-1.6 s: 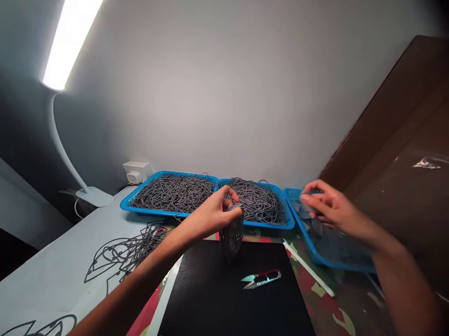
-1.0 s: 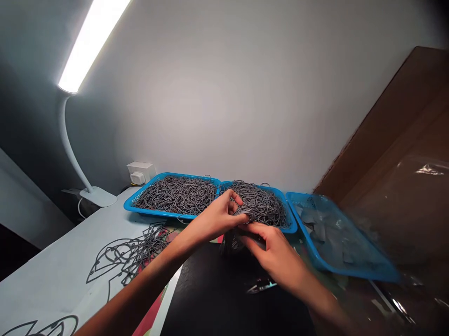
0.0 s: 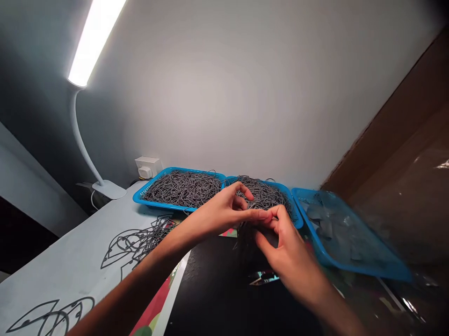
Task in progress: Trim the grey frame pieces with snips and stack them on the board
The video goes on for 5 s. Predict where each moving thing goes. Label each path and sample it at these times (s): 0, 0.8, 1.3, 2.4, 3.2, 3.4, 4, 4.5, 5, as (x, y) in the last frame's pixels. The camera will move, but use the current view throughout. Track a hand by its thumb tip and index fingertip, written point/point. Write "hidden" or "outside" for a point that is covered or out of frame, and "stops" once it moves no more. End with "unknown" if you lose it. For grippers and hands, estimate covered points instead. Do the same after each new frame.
bundle of grey frame pieces: (247, 238) (255, 233) (263, 221) (269, 227) (271, 219) (267, 226) (268, 227) (276, 239) (270, 237)
grey tie strip: hidden hidden hidden hidden (258, 193) (265, 195) (266, 194) (269, 199) (273, 203)
left hand: (269, 218)/(252, 201) (283, 208)/(258, 196) (278, 201)/(269, 208) (273, 209)/(268, 210) (272, 198)/(261, 205) (277, 195)/(264, 205) (276, 194)/(268, 199) (291, 219)/(286, 208) (280, 205)/(270, 209)
right hand: (249, 224)/(259, 226) (254, 215)/(263, 187) (258, 210)/(260, 191) (265, 208)/(259, 190) (267, 203)/(262, 191) (266, 211)/(265, 201) (280, 208)/(279, 209) (283, 201)/(277, 205) (280, 203)/(274, 200)

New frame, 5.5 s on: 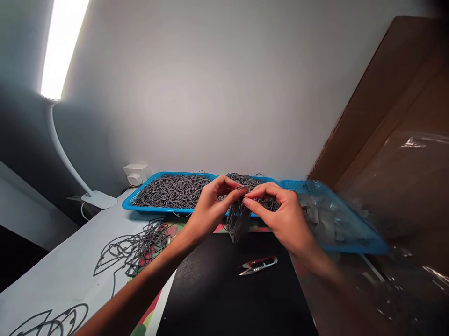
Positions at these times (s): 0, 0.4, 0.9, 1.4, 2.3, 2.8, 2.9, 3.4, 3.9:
bundle of grey frame pieces: (238, 217) (244, 221) (240, 223) (245, 223) (239, 222) (248, 230) (249, 231) (265, 227) (234, 216)
grey tie strip: (242, 190) (242, 190) hidden hidden (246, 194) (250, 196) (252, 196) (271, 195) hidden
left hand: (247, 190)/(240, 193) (246, 189)/(242, 192) (242, 194)/(248, 199) (241, 195)/(249, 200) (237, 199)/(245, 205) (242, 199)/(242, 204) (247, 201)/(244, 208) (258, 220)/(246, 232) (243, 185)/(237, 193)
right hand: (243, 199)/(245, 202) (243, 197)/(250, 192) (250, 197)/(237, 189) (250, 193)/(249, 201) (247, 196)/(243, 195) (251, 188)/(253, 198) (251, 185)/(254, 195) (273, 171)/(276, 182) (248, 197)/(249, 186)

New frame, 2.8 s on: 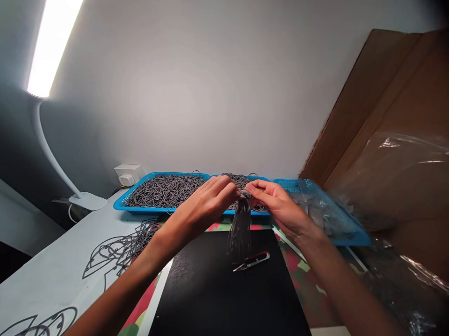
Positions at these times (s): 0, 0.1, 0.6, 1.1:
bundle of grey frame pieces: (241, 226) (241, 227) (258, 224) (227, 213)
grey tie strip: (243, 193) (245, 194) (263, 193) hidden
left hand: (235, 196)/(235, 201) (240, 198)/(237, 205) (251, 216)/(238, 227) (236, 183)/(231, 191)
right hand: (244, 185)/(245, 195) (244, 183)/(247, 192) (266, 170)/(268, 181) (241, 194)/(242, 184)

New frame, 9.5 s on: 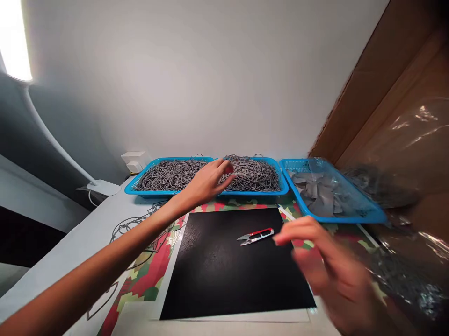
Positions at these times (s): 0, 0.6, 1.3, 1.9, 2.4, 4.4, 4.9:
red-handled snips: (257, 236) (264, 236) (269, 236) stops
tangled clump of grey frame pieces: hidden hidden (245, 164) (239, 136) (181, 81) hidden (147, 214)
left hand: (234, 176)/(231, 176) (235, 177)/(236, 165) (253, 167)/(251, 161) (234, 107)/(235, 121) (178, 24)/(176, 33) unknown

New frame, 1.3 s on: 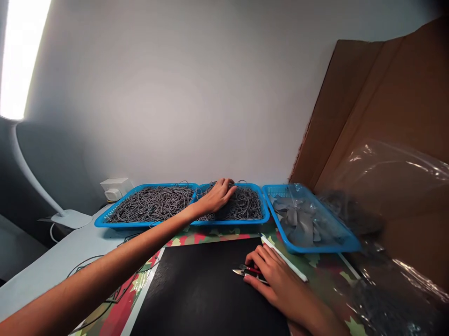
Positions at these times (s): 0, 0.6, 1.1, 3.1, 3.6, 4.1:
tangled clump of grey frame pieces: (228, 192) (220, 167) (163, 128) hidden (115, 253) (129, 261)
left hand: (237, 194)/(235, 188) (217, 141)/(218, 153) (166, 87)/(163, 94) unknown

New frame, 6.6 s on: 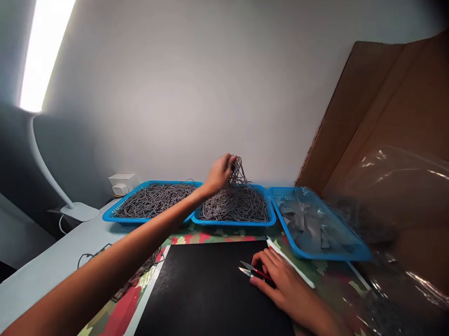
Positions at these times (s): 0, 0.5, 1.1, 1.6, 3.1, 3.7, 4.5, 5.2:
red-handled snips: (255, 273) (256, 273) (257, 275) (255, 276) (251, 255) (262, 269) hidden hidden
tangled clump of grey frame pieces: (236, 175) (231, 152) (164, 138) (102, 264) hidden hidden hidden hidden
single grey frame piece: hidden hidden hidden hidden hidden (222, 295) (209, 287) (209, 291)
left hand: (239, 162)/(236, 164) (231, 119)/(231, 130) (165, 66)/(139, 71) (142, 203)/(106, 219) (132, 180)/(147, 210) (203, 251)/(202, 262) (193, 261)/(183, 263) (199, 266)/(202, 267)
right hand: (252, 277)/(254, 273) (252, 277)/(254, 274) (252, 276)/(254, 275) (252, 276)/(255, 275) (242, 246)/(244, 247) (239, 204)/(242, 199) (236, 262)/(233, 251) (226, 270)/(231, 269)

